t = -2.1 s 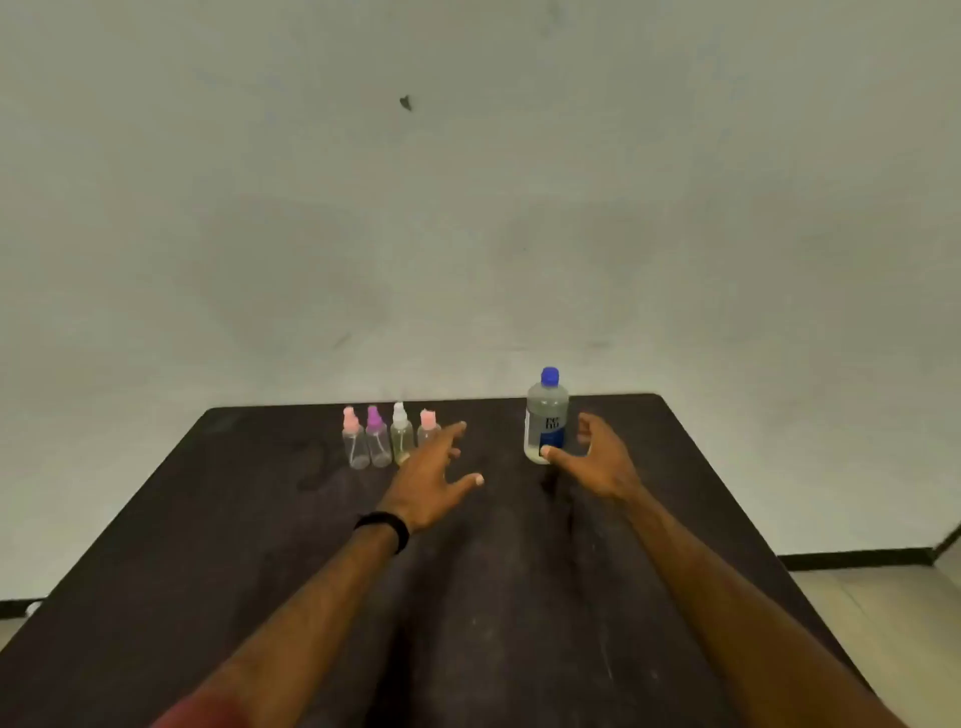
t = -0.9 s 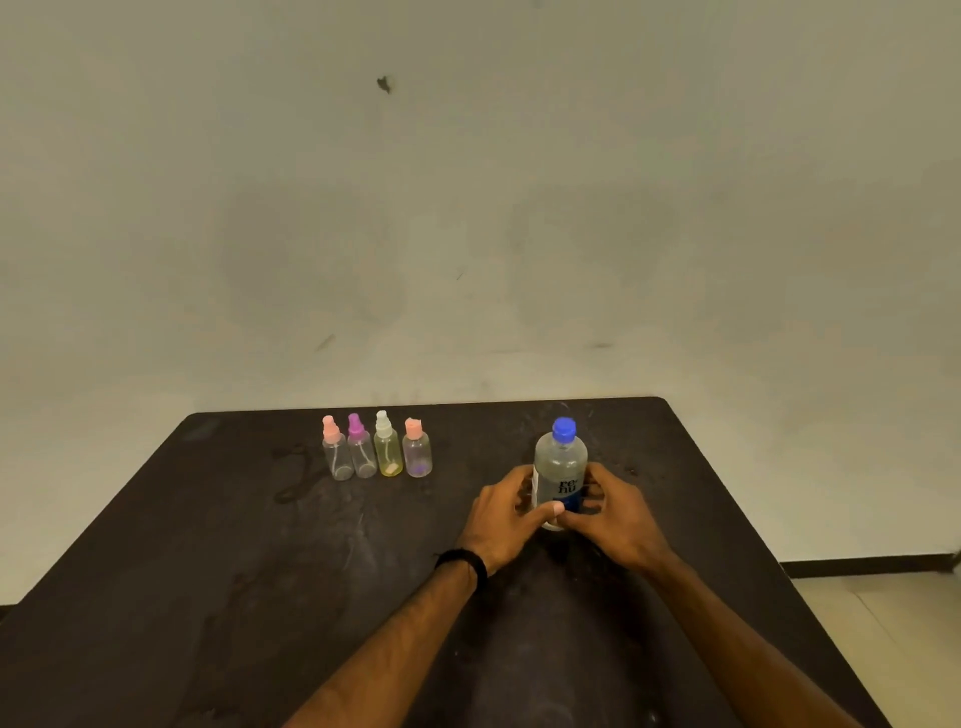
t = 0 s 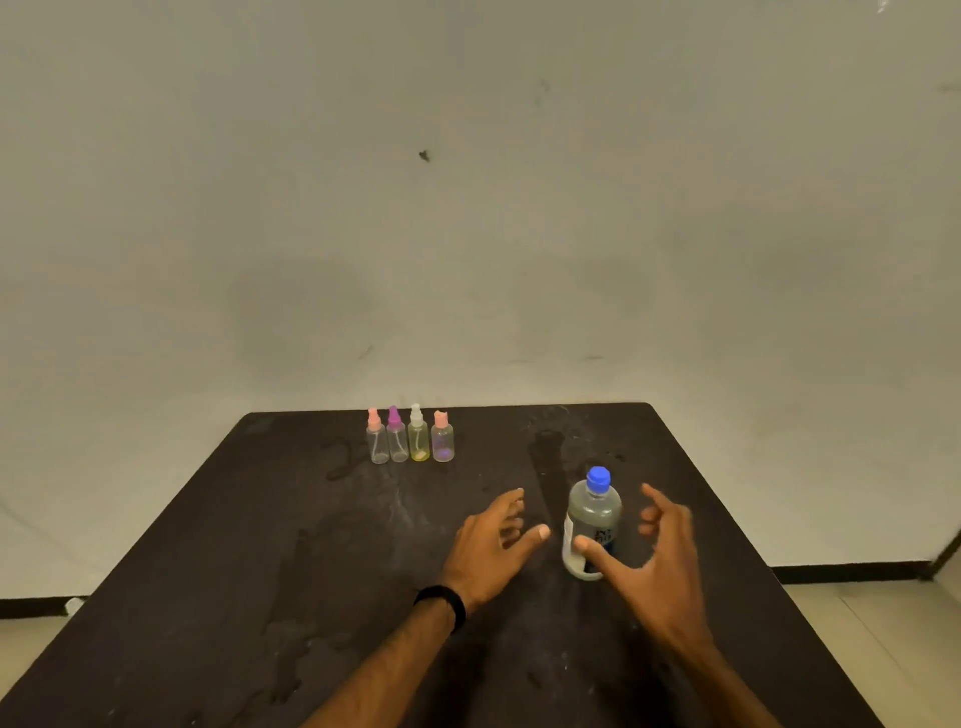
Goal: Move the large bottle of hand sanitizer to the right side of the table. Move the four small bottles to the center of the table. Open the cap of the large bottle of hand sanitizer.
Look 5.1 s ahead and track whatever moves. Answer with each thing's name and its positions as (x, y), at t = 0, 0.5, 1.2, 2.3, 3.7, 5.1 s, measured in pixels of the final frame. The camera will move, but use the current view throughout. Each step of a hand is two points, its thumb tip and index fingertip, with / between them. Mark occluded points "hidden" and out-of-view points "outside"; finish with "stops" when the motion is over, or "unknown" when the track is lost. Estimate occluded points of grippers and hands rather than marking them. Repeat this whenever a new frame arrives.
small clear bottle with pink spray nozzle: (377, 440) (377, 440) (370, 433) (366, 454) (282, 559) (286, 571)
small clear spray bottle (purple top): (398, 440) (398, 440) (390, 432) (387, 454) (312, 558) (316, 561)
small yellowish bottle: (419, 438) (419, 438) (411, 430) (405, 452) (340, 556) (344, 559)
small lavender-tinted bottle: (443, 441) (443, 441) (436, 434) (430, 456) (374, 558) (375, 563)
pink bottle cap: (441, 419) (441, 419) (435, 415) (429, 437) (373, 536) (369, 534)
white spray nozzle with tube: (416, 414) (416, 414) (409, 409) (403, 431) (337, 530) (338, 528)
purple spray nozzle with tube: (395, 417) (395, 417) (389, 413) (386, 436) (313, 535) (310, 533)
left hand: (546, 528)/(520, 486) (369, 480)/(349, 446) (381, 451)/(377, 419) (387, 464)/(390, 445) (312, 580)/(320, 531) (617, 538)/(568, 483)
right hand: (580, 549)/(636, 490) (434, 504)/(452, 468) (411, 445)/(423, 417) (405, 464)/(409, 444) (337, 583)/(347, 538) (569, 476)/(612, 468)

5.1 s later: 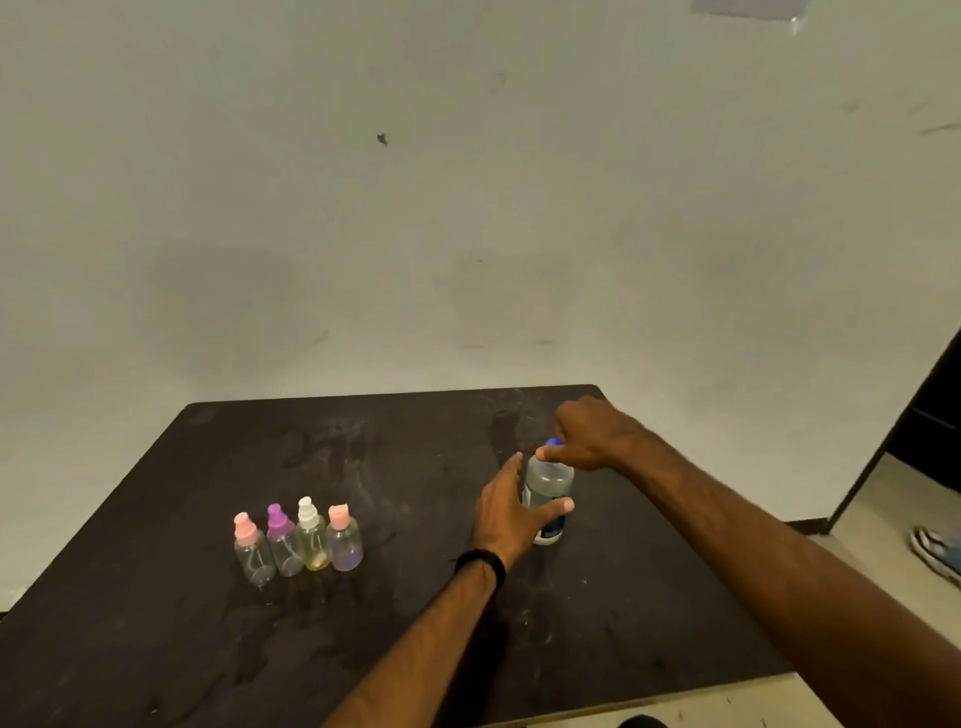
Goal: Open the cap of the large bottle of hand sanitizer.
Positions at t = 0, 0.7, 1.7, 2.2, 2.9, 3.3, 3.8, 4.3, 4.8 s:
large hand sanitizer bottle: (548, 492) (518, 484) (518, 484) (519, 483) (519, 482) (516, 483) (520, 482) (519, 481) (491, 482)
blue bottle cap: (553, 444) (516, 434) (516, 439) (516, 441) (540, 417) (554, 403) (642, 535) stops
left hand: (577, 505)/(531, 459) (542, 479)/(511, 453) (542, 483)/(513, 449) (542, 483)/(514, 453) (542, 485)/(514, 456) (541, 482)/(512, 451) (540, 494)/(508, 462) (540, 493)/(508, 460) (446, 520)/(415, 492)
right hand: (533, 452)/(572, 442) (496, 437)/(531, 435) (509, 449)/(526, 441) (519, 456)/(506, 431) (500, 440)/(523, 441) (553, 421)/(552, 406) (647, 547)/(643, 541) (632, 550)/(638, 520) (492, 385)/(504, 389)

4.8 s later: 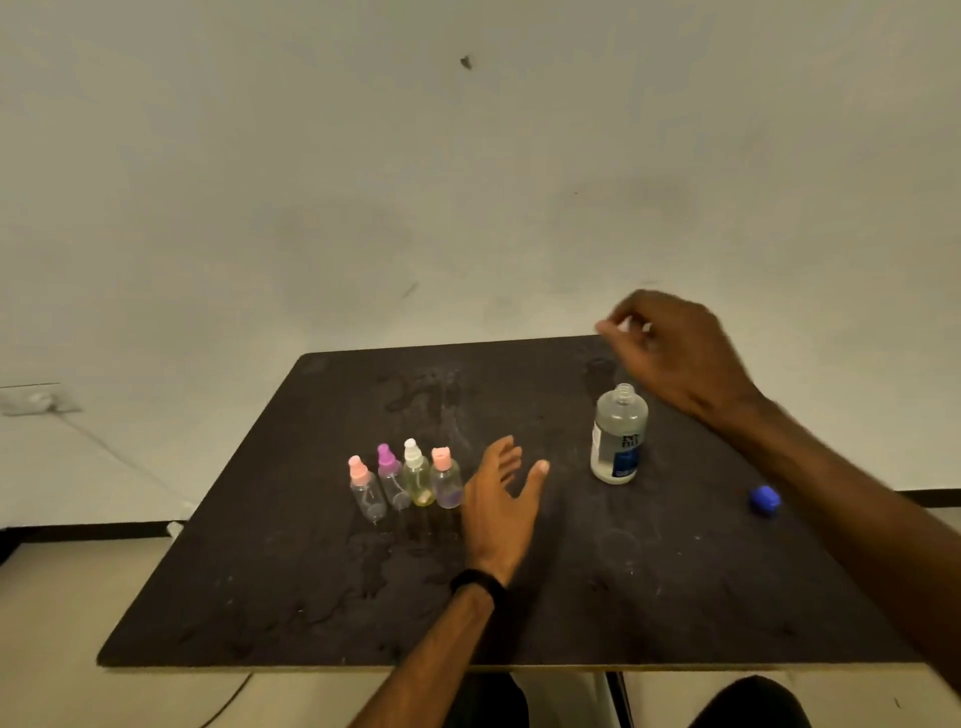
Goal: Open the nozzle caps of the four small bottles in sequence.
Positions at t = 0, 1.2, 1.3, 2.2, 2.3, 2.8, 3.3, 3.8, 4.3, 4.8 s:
small lavender-tinted bottle: (446, 483) (506, 433) (502, 432) (479, 449) (476, 450) (478, 453) (483, 454) stops
pink bottle cap: (441, 458) (510, 403) (506, 402) (478, 419) (475, 420) (478, 425) (482, 423) (490, 417) (595, 435) (738, 525)
left hand: (546, 465)/(513, 437) (526, 433)/(502, 419) (523, 431)/(499, 417) (501, 448)/(485, 435) (500, 450)/(486, 441) (499, 454)/(488, 445) (504, 458)/(487, 439) (507, 460)/(494, 446) (501, 462)/(487, 446) (506, 468)/(476, 446)
right hand: (599, 324)/(611, 329) (492, 415)/(517, 403) (487, 410)/(521, 403) (480, 435)/(477, 418) (479, 448)/(460, 405) (479, 441)/(475, 398) (465, 434)/(497, 422) (493, 425)/(481, 419) (591, 446)/(590, 428) (729, 534)/(729, 531)

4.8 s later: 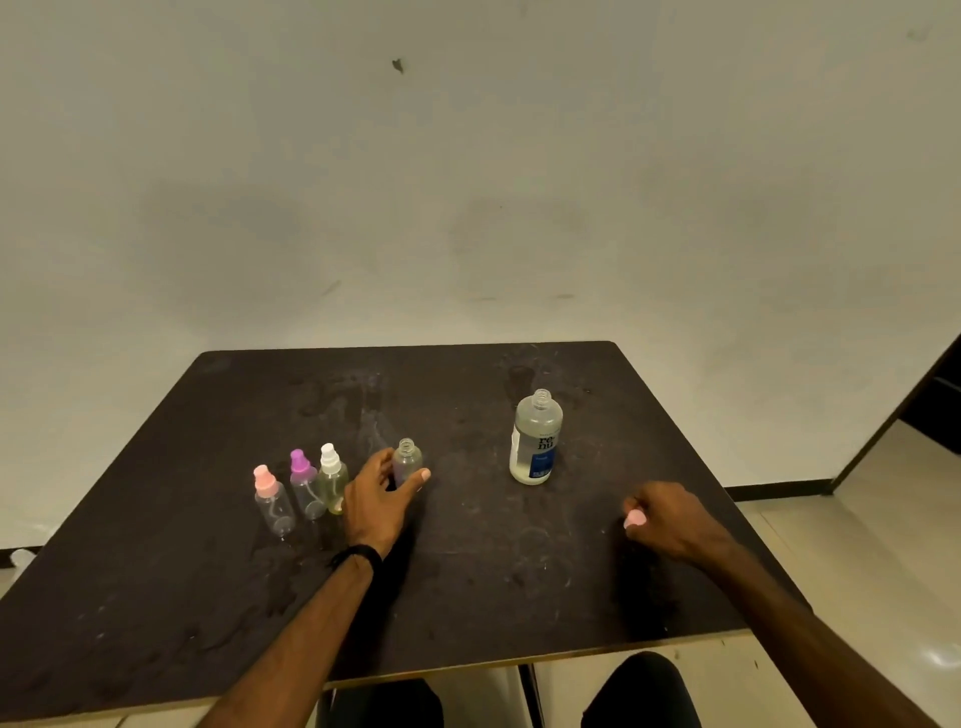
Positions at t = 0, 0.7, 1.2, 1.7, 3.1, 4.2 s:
small yellowish bottle: (333, 488) (333, 488) (333, 488) (356, 439) (362, 447) (369, 458)
white spray nozzle with tube: (329, 456) (329, 456) (329, 456) (360, 404) (358, 411) (369, 404)
left hand: (427, 473)/(397, 452) (429, 520)/(387, 490) (357, 510)/(320, 492) (377, 434)/(341, 411) (381, 434)/(367, 435) (390, 447)/(378, 443)
right hand: (628, 528)/(628, 525) (560, 462)/(570, 455) (309, 461)/(317, 439) (353, 414)/(354, 403) (374, 433)/(366, 410) (369, 427)/(366, 418)

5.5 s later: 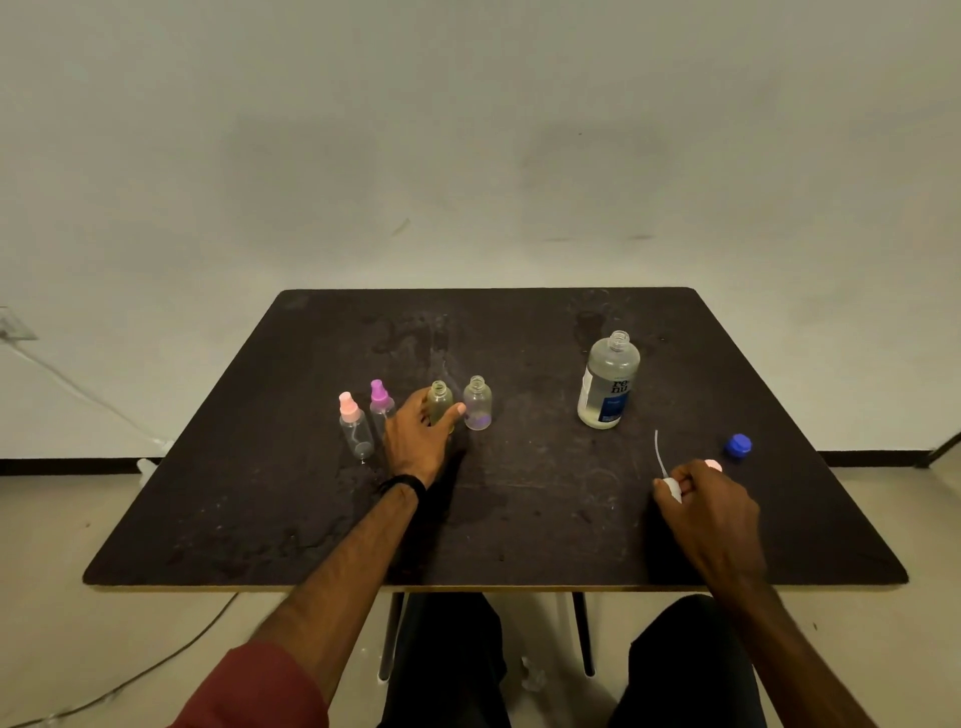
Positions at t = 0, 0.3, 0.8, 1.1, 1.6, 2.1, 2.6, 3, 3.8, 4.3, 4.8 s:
small clear bottle with pink spray nozzle: (356, 429) (356, 429) (356, 429) (356, 429) (356, 429) (353, 429) (335, 404) stops
small clear spray bottle (purple top): (381, 413) (381, 413) (381, 413) (381, 413) (381, 413) (382, 420) (389, 406) (390, 406) (385, 377) (379, 383) (388, 388)
white spray nozzle with tube: (671, 488) (669, 484) (652, 463) stops
purple spray nozzle with tube: (378, 392) (378, 392) (378, 392) (378, 392) (378, 392) (379, 392) (386, 377) (388, 378) (382, 344) stops
left hand: (462, 405)/(448, 399) (464, 415)/(440, 399) (462, 425)/(437, 406) (457, 430)/(431, 420) (419, 447)/(399, 438) (374, 444)/(342, 420) (350, 418)/(335, 398) (364, 412)/(309, 385) (402, 383)/(383, 378) (404, 383)/(389, 377) (406, 391)/(391, 388)
right hand: (657, 486)/(670, 487) (651, 478)/(669, 479) (654, 477)/(676, 488) (644, 431)/(661, 432) (381, 397)/(368, 360) (377, 404)/(374, 390) (382, 386)/(383, 376) (384, 388)/(384, 379) (363, 363)/(385, 348) (365, 361)/(387, 353) (374, 366)/(396, 353)

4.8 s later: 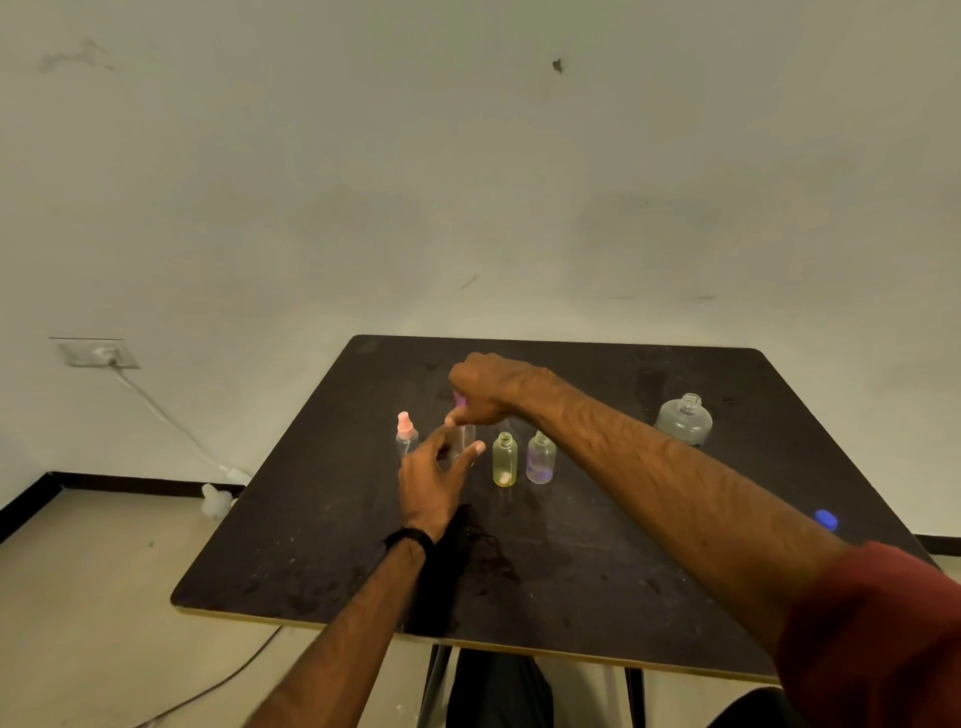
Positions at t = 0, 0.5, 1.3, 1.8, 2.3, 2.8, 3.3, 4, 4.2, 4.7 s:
small clear spray bottle (purple top): (461, 437) (457, 445) (469, 450) (454, 453) (445, 460) (451, 460) (451, 463) (459, 459) stops
purple spray nozzle with tube: (459, 401) (459, 414) (471, 410) (658, 357) (707, 571) (707, 562) (711, 563) stops
left hand: (478, 441)/(462, 436) (478, 448)/(464, 443) (487, 456)/(471, 440) (473, 463)/(455, 444) (463, 472)/(443, 450) (468, 472)/(448, 450) (467, 476)/(449, 454) (476, 470)/(460, 448) (478, 465)/(465, 453) (414, 463)/(380, 452)
right hand: (451, 415)/(472, 403) (454, 440)/(444, 394) (461, 423)/(469, 417) (641, 359)/(652, 352) (688, 577)/(706, 578) (689, 569)/(706, 566) (687, 563)/(709, 556) (707, 607)/(722, 569) (699, 611)/(710, 554) (551, 440)/(564, 439)

